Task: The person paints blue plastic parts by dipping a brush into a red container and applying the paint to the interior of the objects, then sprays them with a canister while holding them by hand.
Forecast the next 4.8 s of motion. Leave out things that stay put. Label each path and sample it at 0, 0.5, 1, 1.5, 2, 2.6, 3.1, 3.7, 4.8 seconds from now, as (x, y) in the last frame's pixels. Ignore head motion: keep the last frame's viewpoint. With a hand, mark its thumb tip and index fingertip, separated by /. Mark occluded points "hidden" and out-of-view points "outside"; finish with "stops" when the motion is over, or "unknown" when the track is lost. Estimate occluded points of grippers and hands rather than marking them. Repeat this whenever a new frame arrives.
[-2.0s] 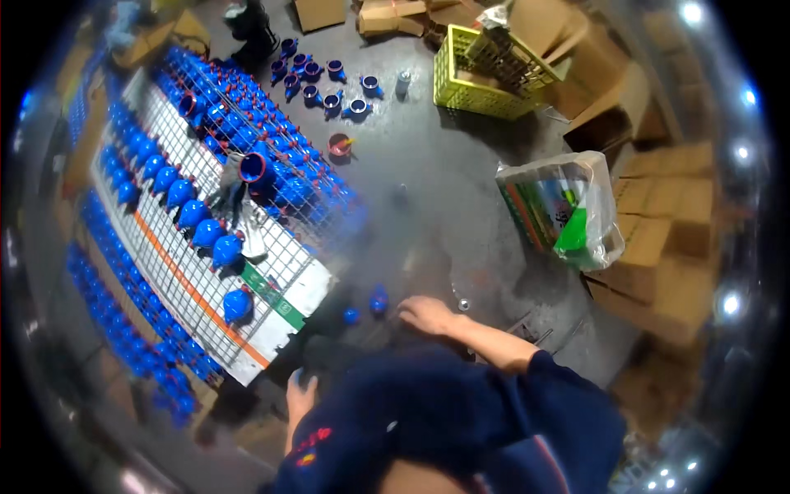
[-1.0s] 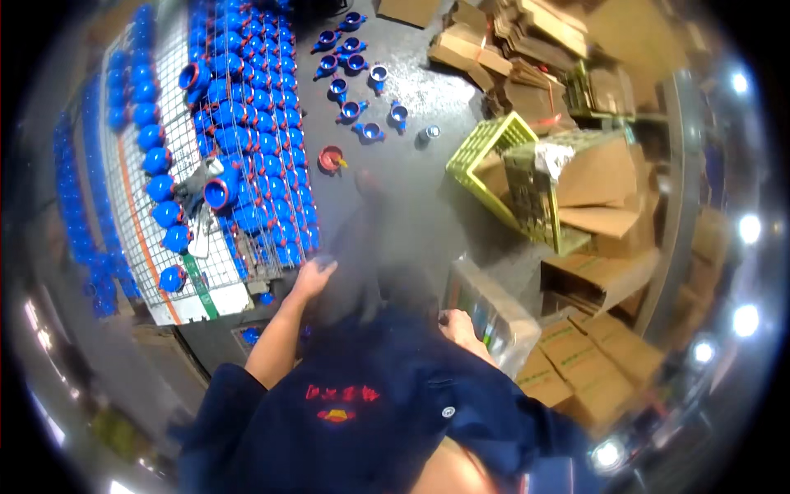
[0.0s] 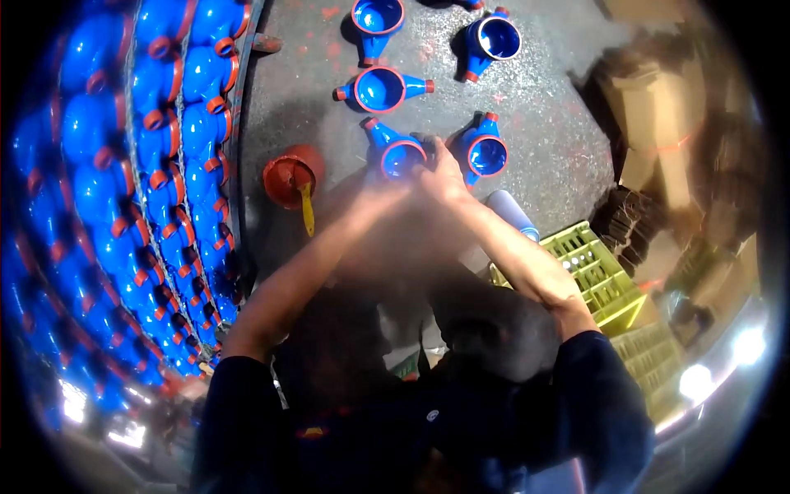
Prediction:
blue housing with red rims: (399, 156) (371, 152) (383, 167) (427, 152) (560, 105) (551, 112) stops
blue housing with red rims: (380, 90) (380, 90) (380, 90) (380, 90) (380, 90) (347, 146) (256, 259) (282, 229) (278, 239)
yellow-handled paintbrush: (306, 205) (306, 205) (306, 205) (306, 205) (306, 205) (306, 205) (310, 203) (317, 172) (314, 199)
left hand: (411, 190)/(401, 167) (393, 184)/(377, 127) (393, 202)/(385, 142) (387, 168)/(387, 149) (376, 93)/(379, 109) (324, 127)/(344, 111) (251, 257)/(251, 238) (264, 220)/(275, 213) (259, 227)/(272, 222)
right hand: (415, 168)/(422, 137) (394, 184)/(410, 117) (401, 198)/(423, 133) (445, 166)/(443, 131) (561, 113)/(558, 107) (551, 91)/(590, 73) (326, 211)/(302, 210) (326, 181)/(317, 166) (321, 213)/(303, 203)

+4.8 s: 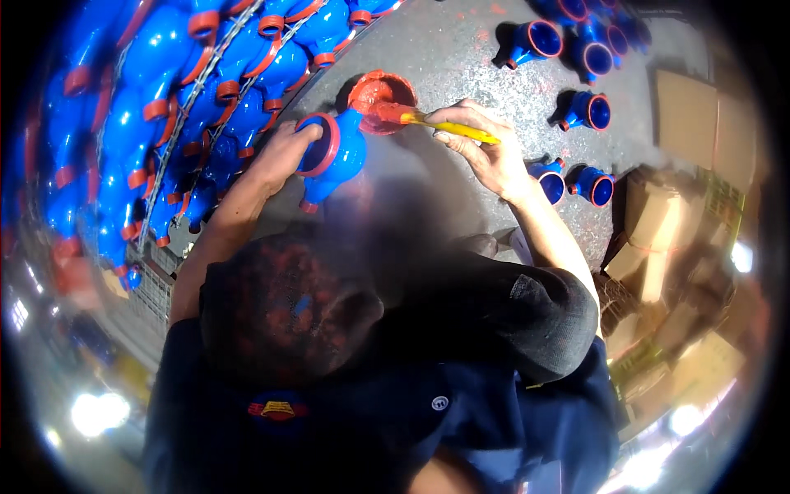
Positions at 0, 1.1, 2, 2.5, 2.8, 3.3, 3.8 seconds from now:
blue housing with red rims: (332, 149) (338, 153) (317, 138) (486, 93) (490, 122) (495, 119) (505, 125)
blue housing with red rims: (547, 184) (547, 184) (547, 184) (547, 184) (538, 183) (540, 167) (554, 168)
yellow-handled paintbrush: (438, 125) (431, 116) (417, 111) (395, 135) stops
left hand: (317, 126)/(325, 133) (336, 132)/(327, 132) (300, 121)/(326, 117) (476, 91)/(471, 90) (488, 123)/(474, 110) (493, 112)/(478, 114) (505, 120)/(488, 118)
right hand: (442, 139)/(433, 118) (426, 128)/(422, 110) (429, 131)/(420, 104) (580, 179)/(581, 173) (542, 178)/(556, 168) (548, 172)/(539, 177) (561, 178)/(548, 172)

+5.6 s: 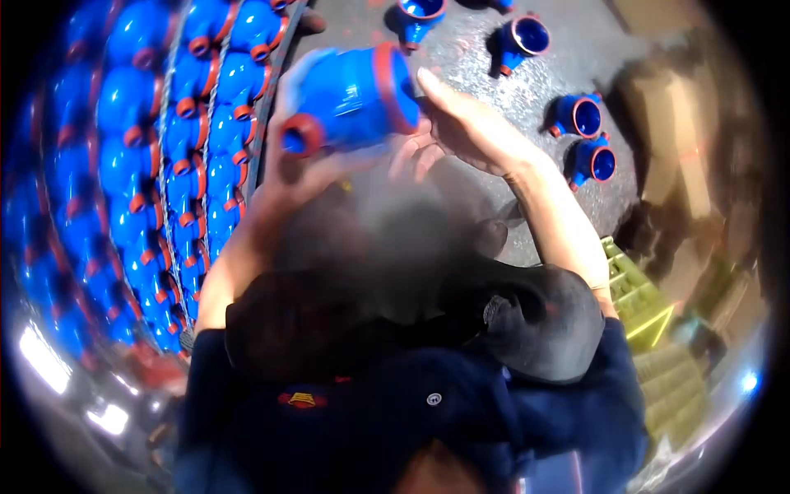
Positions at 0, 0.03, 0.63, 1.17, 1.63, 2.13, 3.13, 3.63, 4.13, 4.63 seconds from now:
blue housing with red rims: (349, 99) (323, 109) (278, 188) (389, 99) (397, 94) (406, 104) (380, 85) (380, 90) (382, 92) (364, 84)
yellow-handled paintbrush: hidden hidden (366, 138) (482, 103) (534, 117) (527, 119) (487, 140) (508, 118) (488, 125) (473, 131)
red paint container: hidden hidden (342, 143) (454, 90) stops
left hand: (385, 151)/(342, 64) (356, 160)/(317, 83) (304, 213)/(269, 178) (405, 135)/(368, 73) (414, 127)/(375, 62) (419, 135)/(389, 67) (409, 121)/(364, 70) (405, 121)/(350, 62) (407, 127)/(358, 62) (396, 113)/(335, 60)
right hand: (419, 95)/(398, 117) (398, 114)/(382, 124) (395, 156)/(376, 143) (484, 120)/(483, 99) (538, 133)/(542, 114) (520, 134)/(526, 105) (490, 164)/(501, 141) (502, 143)/(512, 110) (497, 154)/(498, 122) (482, 159)/(476, 132)

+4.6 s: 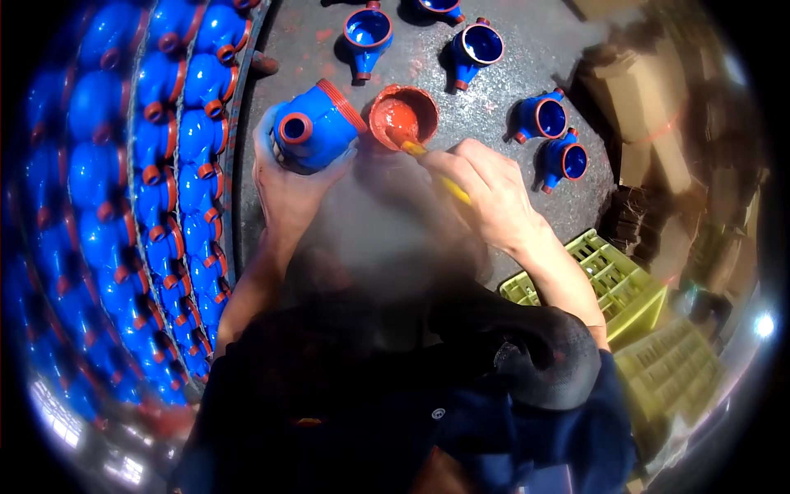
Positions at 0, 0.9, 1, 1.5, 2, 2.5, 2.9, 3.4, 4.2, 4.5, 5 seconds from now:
blue housing with red rims: (316, 127) (356, 99) (369, 89) (394, 70) (410, 80) (515, 99) (550, 113) (548, 112) (559, 113) (571, 122) (571, 122)
blue housing with red rims: (476, 48) (476, 48) (476, 48) (476, 48) (476, 48) (476, 48) (476, 48) (471, 48) (476, 54) (479, 73) (394, 68)
yellow-handled paintbrush: (427, 161) hidden hidden hidden hidden (430, 144) (430, 144) (430, 144) (430, 144) (430, 144) (421, 140)
left hand: (351, 152)/(285, 107) (395, 141)/(349, 95) (416, 128)/(379, 87) (452, 123)/(372, 32) (446, 136)/(385, 46) (447, 121)/(444, 56) (395, 59)/(390, 36) (464, 40)/(450, 36) (450, 43)/(454, 63) (452, 47)/(451, 71) (396, 146)/(374, 69)
right hand: (442, 187)/(430, 162) (422, 145)/(402, 122) (439, 134)/(403, 119) (475, 108)/(427, 104) (501, 100)/(447, 91) (594, 124)/(561, 94) (553, 136)/(580, 104) (548, 129)/(572, 99) (561, 109)/(581, 87) (504, 123)/(524, 66) (407, 133)/(417, 84)

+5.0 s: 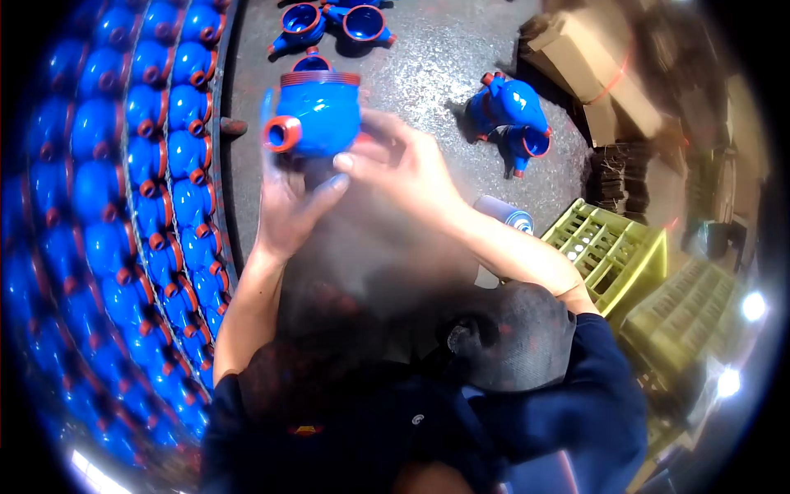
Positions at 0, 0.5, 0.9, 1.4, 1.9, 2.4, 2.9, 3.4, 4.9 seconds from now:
blue housing with red rims: (316, 115) (262, 168) (297, 162) (315, 165) (292, 162) (272, 161) (303, 139) (483, 14) (478, 38)
blue housing with red rims: (311, 64) (311, 64) (311, 64) (311, 64) (311, 64) (311, 64) (311, 64) (311, 64) (352, 94)
yellow-handled paintbrush: (380, 162) (376, 161) (416, 134) (413, 149) (412, 168) (402, 164) (358, 185) stops
left hand: (342, 176)/(310, 116) (300, 187)/(245, 151) (328, 189)/(277, 137) (339, 195)/(292, 136) (330, 187)/(274, 137) (309, 183)/(270, 154) (300, 182)/(286, 127) (283, 95)/(269, 86) (305, 136)/(303, 113)
right hand: (348, 163)/(352, 117) (382, 168)/(374, 158) (427, 145)/(422, 122) (413, 170)/(407, 141) (412, 187)/(402, 161) (398, 183)/(387, 160) (389, 137)/(366, 145) (532, 42)/(516, 44) (390, 73)/(346, 80)

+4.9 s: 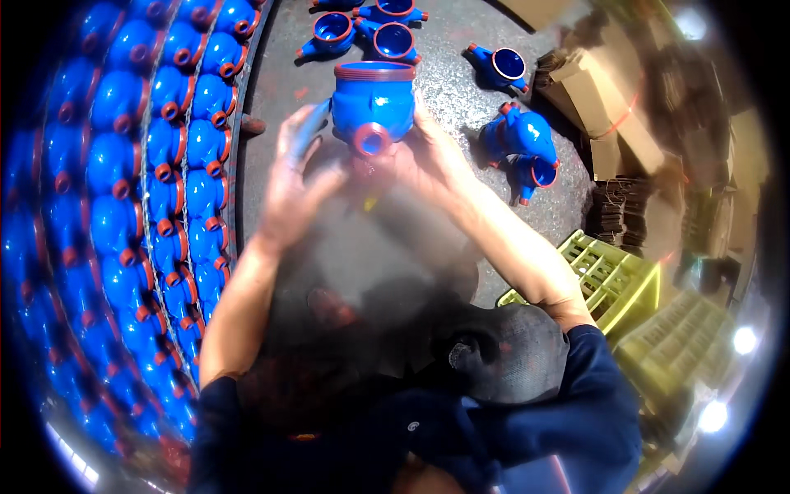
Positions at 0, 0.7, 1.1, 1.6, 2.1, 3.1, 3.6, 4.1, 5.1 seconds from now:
blue housing with red rims: (373, 109) (295, 154) (314, 159) (336, 173) (335, 171) (295, 153) (295, 144) (270, 134) (296, 138)
yellow-handled paintbrush: (370, 201) (376, 172) (429, 140) (439, 150) (440, 161) (419, 181) (385, 182) (402, 185) hidden
spray can: (500, 244) (500, 244) (500, 244) (500, 244) (500, 244) (500, 244) (500, 244) (500, 244) (378, 183)
left hand: (332, 143)/(330, 120) (321, 177)/(264, 135) (332, 180)/(286, 131) (342, 193)/(316, 140) (335, 193)/(313, 139) (329, 186)/(292, 147) (324, 174)/(293, 149) (323, 170)/(291, 141) (325, 175)/(257, 134)
right hand: (419, 93)/(374, 94) (381, 187)/(375, 170) (428, 139)/(427, 136) (426, 157)/(426, 134) (429, 166)/(422, 147) (421, 192)/(417, 172) (414, 190)/(390, 164) (580, 232)/(584, 208) (362, 235)/(321, 187)

